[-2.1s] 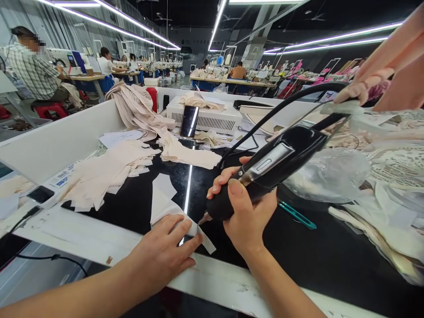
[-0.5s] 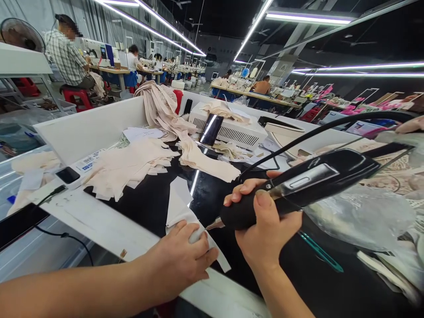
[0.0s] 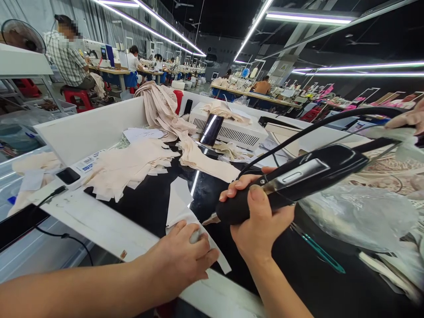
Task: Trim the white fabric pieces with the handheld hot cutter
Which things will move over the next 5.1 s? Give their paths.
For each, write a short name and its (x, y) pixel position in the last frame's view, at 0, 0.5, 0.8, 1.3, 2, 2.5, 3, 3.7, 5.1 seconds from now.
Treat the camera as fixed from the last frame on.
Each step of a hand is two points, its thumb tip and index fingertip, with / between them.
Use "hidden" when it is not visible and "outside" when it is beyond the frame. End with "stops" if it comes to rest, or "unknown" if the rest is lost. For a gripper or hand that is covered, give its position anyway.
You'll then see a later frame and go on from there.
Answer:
black handheld hot cutter: (291, 184) (289, 182) (320, 195) (336, 215) (294, 201) (325, 207) (367, 227) (362, 228) (324, 209)
white fabric piece: (186, 219) (186, 218) (185, 217) (185, 216) (188, 215) (183, 220) (191, 229) (185, 219) (179, 222)
left hand: (210, 271)/(213, 249) (210, 270)/(212, 248) (209, 271)/(212, 249) (198, 255)/(205, 250) (180, 226)/(197, 235) (175, 216)/(184, 221) (187, 222)/(183, 229) (208, 251)/(211, 256) (210, 258)/(214, 248)
right hand: (246, 178)/(263, 172) (246, 177)/(263, 172) (265, 188)/(283, 181) (273, 204)/(287, 202) (251, 197)/(262, 194) (271, 199)/(279, 196) (302, 215)/(310, 203) (291, 219)/(303, 206) (279, 195)/(295, 187)

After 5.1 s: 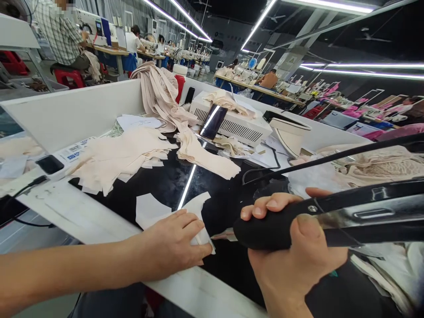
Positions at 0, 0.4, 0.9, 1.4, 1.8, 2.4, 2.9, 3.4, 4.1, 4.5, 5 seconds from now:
black handheld hot cutter: (344, 221) (329, 210) (322, 202) (360, 233) (364, 235) (322, 212) (306, 198) (308, 203) (320, 208) (326, 206) (315, 197)
white fabric piece: (172, 216) (173, 216) (172, 217) (189, 239) (182, 258) (182, 258) (182, 260) (179, 256) (178, 259) (178, 259) (180, 262)
left hand: (202, 254)/(207, 245) (204, 259)/(209, 245) (206, 267)/(210, 248) (202, 252)/(196, 249) (195, 242)/(197, 238) (188, 248)/(199, 241) (193, 251)/(202, 242) (193, 215)/(206, 224) (176, 209)/(191, 225) (171, 212)/(190, 225) (170, 212)/(189, 225)
right hand: (290, 200)/(308, 191) (275, 194)/(298, 185) (261, 189)/(290, 182) (287, 216)/(304, 203) (276, 217)/(302, 207) (257, 200)/(273, 198) (251, 190)/(265, 193) (251, 193)/(266, 193) (251, 196)/(275, 194) (264, 193)/(276, 192) (254, 185)/(275, 181)

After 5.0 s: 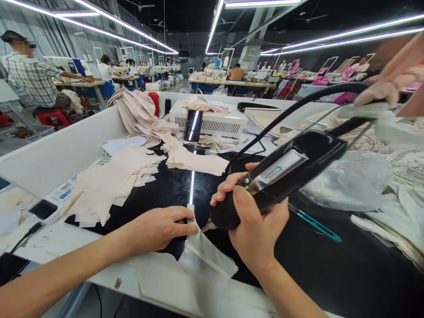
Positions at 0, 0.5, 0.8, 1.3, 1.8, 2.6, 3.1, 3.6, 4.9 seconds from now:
black handheld hot cutter: (277, 177) (276, 168) (266, 165) (272, 170) (242, 167) (243, 166) (241, 166) (289, 162) (317, 158)
white fabric piece: (193, 274) (199, 273) (196, 274) (194, 271) (196, 269) (197, 269) (197, 269) (196, 261) (192, 261)
left hand: (172, 225)/(194, 232) (178, 227)/(198, 234) (184, 224)/(198, 224) (191, 242)/(197, 213) (191, 245)/(197, 210) (193, 244)/(198, 216) (194, 244)/(198, 214) (193, 216)/(202, 211) (188, 224)/(185, 224)
right hand: (228, 180)/(247, 171) (223, 173)/(244, 163) (220, 169)/(239, 161) (225, 174)/(242, 168) (202, 174)/(220, 166) (205, 175)/(221, 168) (204, 174)/(219, 170) (250, 170)/(266, 166) (198, 224)/(191, 231)

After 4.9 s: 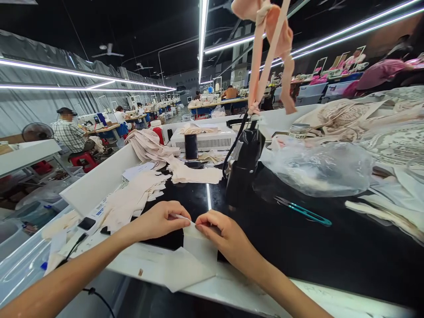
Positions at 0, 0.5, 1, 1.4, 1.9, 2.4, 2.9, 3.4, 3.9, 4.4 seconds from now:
white fabric piece: (197, 254) (190, 249) (190, 245) (173, 233) (168, 201) (192, 160) (189, 173) (195, 176) (189, 173) (187, 175)
left hand: (189, 223)/(189, 226) (184, 215)/(180, 219) (186, 226)/(187, 215) (184, 212)/(185, 214) (171, 184)/(167, 190) (181, 160)/(182, 164) (181, 176)/(182, 181) (191, 174)/(194, 173) (171, 170)/(171, 166) (148, 177)/(145, 175)
right hand: (198, 223)/(195, 231) (200, 220)/(201, 224) (191, 209)/(192, 213) (179, 216)/(185, 217) (188, 206)/(187, 208) (216, 165)/(208, 166) (218, 178)/(209, 176) (220, 183)/(206, 177) (210, 189)/(195, 181) (195, 208)/(183, 209)

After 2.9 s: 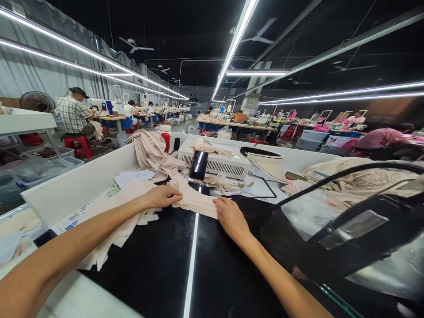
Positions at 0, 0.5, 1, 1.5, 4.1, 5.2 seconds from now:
white fabric piece: hidden hidden hidden (126, 207) (152, 309) outside
left hand: (181, 196)/(180, 201) (192, 196)/(195, 194) (171, 184)/(171, 180) (142, 186)/(140, 182) (174, 285)/(167, 272) (206, 309)/(172, 306)
right hand: (222, 209)/(211, 202) (223, 216)/(207, 202) (211, 221)/(195, 205) (191, 245)/(175, 240) unknown

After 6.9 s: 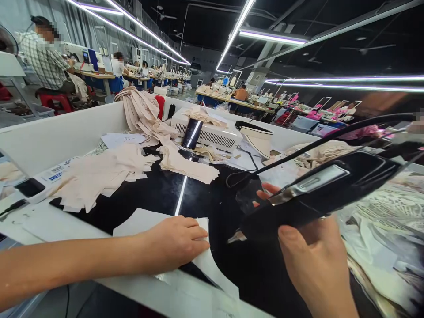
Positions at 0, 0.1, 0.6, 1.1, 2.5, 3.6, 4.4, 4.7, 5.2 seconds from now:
black handheld hot cutter: (321, 193) (315, 190) (273, 174) (269, 171) (270, 171) (272, 173) (289, 176) (294, 181) (347, 206)
white fabric piece: (179, 246) (180, 246) (177, 247) (176, 249) (174, 249) (171, 248) (170, 240) (171, 222) (160, 224)
left hand: (196, 246)/(198, 252) (199, 248)/(202, 253) (209, 254)/(206, 243) (210, 254)/(208, 242) (205, 244)/(205, 240) (203, 245)/(205, 238) (201, 240)/(202, 234) (194, 219)/(196, 213) (205, 235)/(209, 237)
right hand: (272, 216)/(280, 191) (268, 194)/(281, 180) (246, 170)/(269, 173) (246, 173)/(266, 165) (246, 174)/(265, 169) (242, 175)/(260, 173) (245, 177)/(268, 164) (249, 180)/(268, 169) (268, 196)/(284, 197)

